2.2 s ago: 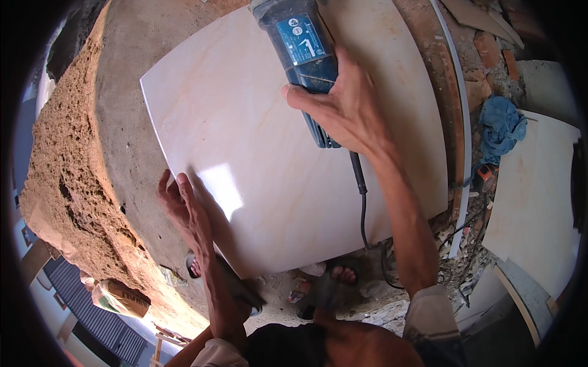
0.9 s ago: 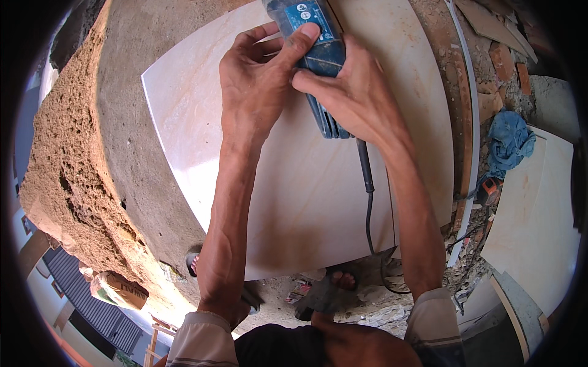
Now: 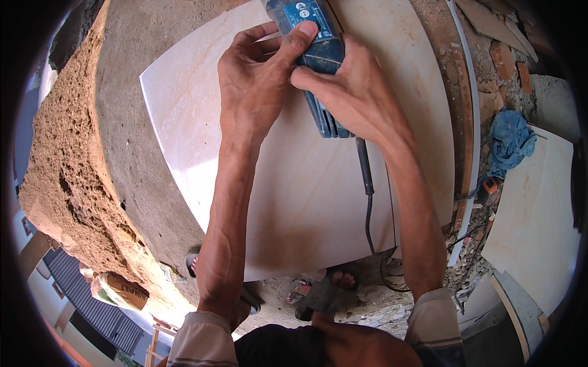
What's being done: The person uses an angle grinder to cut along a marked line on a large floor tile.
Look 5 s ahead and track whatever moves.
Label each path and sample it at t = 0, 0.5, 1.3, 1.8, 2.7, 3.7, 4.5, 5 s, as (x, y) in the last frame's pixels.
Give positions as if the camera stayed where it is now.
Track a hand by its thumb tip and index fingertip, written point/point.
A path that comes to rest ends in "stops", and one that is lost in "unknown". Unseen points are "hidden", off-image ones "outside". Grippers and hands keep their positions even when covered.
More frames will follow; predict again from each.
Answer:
blue corded angle grinder: (312, 39) (299, 30) (307, 14) (310, 18) (316, 27) (320, 34) (328, 47) (327, 51)
left hand: (322, 35)/(276, 34) (183, 123)/(147, 127) (183, 133)/(168, 146) (183, 133)/(169, 144) stops
right hand: (290, 74)/(324, 67) (282, 68)/(311, 69) (286, 40)/(314, 63) (289, 44)/(317, 71) (299, 54)/(329, 82) (302, 62)/(332, 88) (310, 76)/(335, 101) (309, 79)/(339, 103)

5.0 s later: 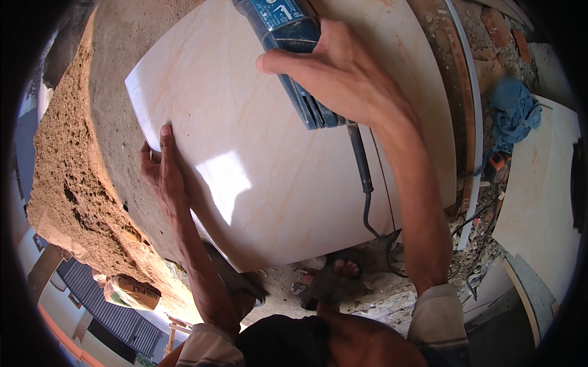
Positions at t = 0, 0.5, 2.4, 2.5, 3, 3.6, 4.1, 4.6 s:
blue corded angle grinder: (285, 25) (287, 28) (299, 48) (300, 49) (302, 54) (303, 56) (308, 66) (314, 75)
right hand: (268, 55)/(309, 76) (265, 54)/(309, 76) (290, 94)/(321, 109) (290, 97)/(322, 110) (285, 100)/(314, 100) (288, 108)/(318, 107) (292, 113)/(320, 105) (304, 129)/(333, 119)

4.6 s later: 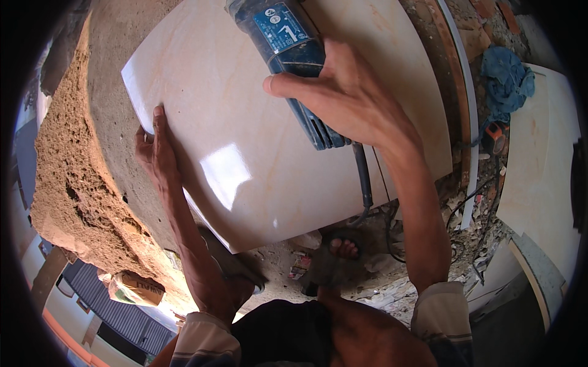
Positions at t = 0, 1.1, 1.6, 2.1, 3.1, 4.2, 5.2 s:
blue corded angle grinder: (289, 44) (296, 57) (298, 61) (304, 71) (311, 84) (318, 95) (325, 111)
right hand: (281, 91)/(314, 86) (281, 103)/(311, 93) (282, 106)/(314, 95) (294, 119)/(324, 109) (297, 131)/(326, 116) (309, 146)/(336, 130) (315, 159)/(340, 139)

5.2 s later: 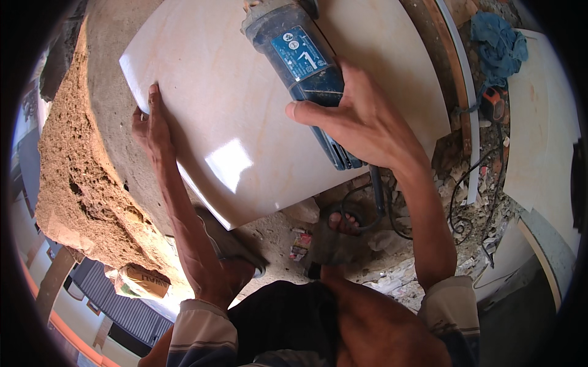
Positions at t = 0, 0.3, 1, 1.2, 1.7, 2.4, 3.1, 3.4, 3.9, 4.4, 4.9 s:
blue corded angle grinder: (308, 70) (309, 72) (316, 86) (315, 82) (319, 91) (324, 99) (329, 108) (335, 116) (333, 115) (337, 119) (339, 124)
left hand: (155, 87)/(151, 102) (156, 86)/(150, 103) (155, 86)/(150, 102) (156, 86)/(150, 101) (156, 85)/(149, 101) (156, 85)/(148, 103) (157, 84)/(149, 104) (156, 83)/(148, 103) (150, 92)/(154, 104) (161, 125)/(166, 116) (162, 123)/(166, 113)
right hand: (299, 113)/(328, 100) (300, 116)/(329, 102) (310, 128)/(332, 112) (308, 125)/(331, 107) (314, 134)/(336, 115) (312, 142)/(335, 112) (321, 150)/(342, 128) (325, 155)/(346, 129) (327, 159)/(346, 134) (329, 164)/(348, 136) (332, 171)/(351, 141)

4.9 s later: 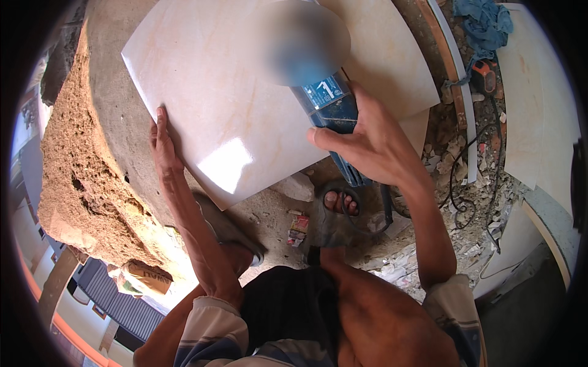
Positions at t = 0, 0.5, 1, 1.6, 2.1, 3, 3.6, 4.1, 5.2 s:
blue corded angle grinder: (323, 93) (326, 96) (328, 103) (339, 117) (339, 118) (342, 125) (344, 129) (349, 142) (351, 147)
right hand: (318, 135)/(339, 111) (319, 137)/(339, 112) (320, 141)/(340, 115) (326, 153)/(341, 121) (325, 155)/(341, 121) (327, 163)/(344, 127) (329, 166)/(344, 133) (335, 178)/(349, 143) (337, 180)/(352, 144)

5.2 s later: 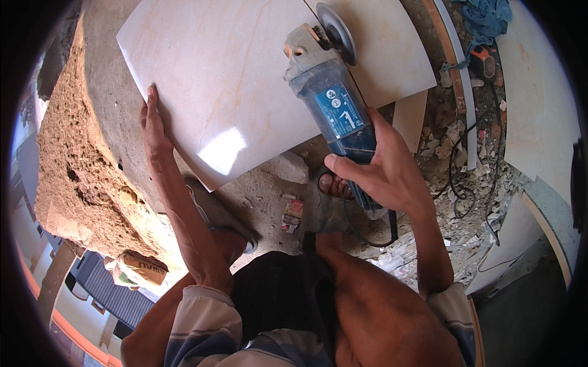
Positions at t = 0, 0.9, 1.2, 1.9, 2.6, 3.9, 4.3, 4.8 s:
blue corded angle grinder: (346, 123) (356, 144) (346, 130) (352, 142) (363, 165) (369, 180) (372, 192) (377, 201)
right hand: (332, 157)/(347, 122) (341, 173)/(353, 138) (335, 165)/(349, 133) (342, 177)/(355, 136) (349, 196)/(360, 158) (359, 208)/(370, 172) (361, 220)/(371, 180) (364, 230)/(375, 189)

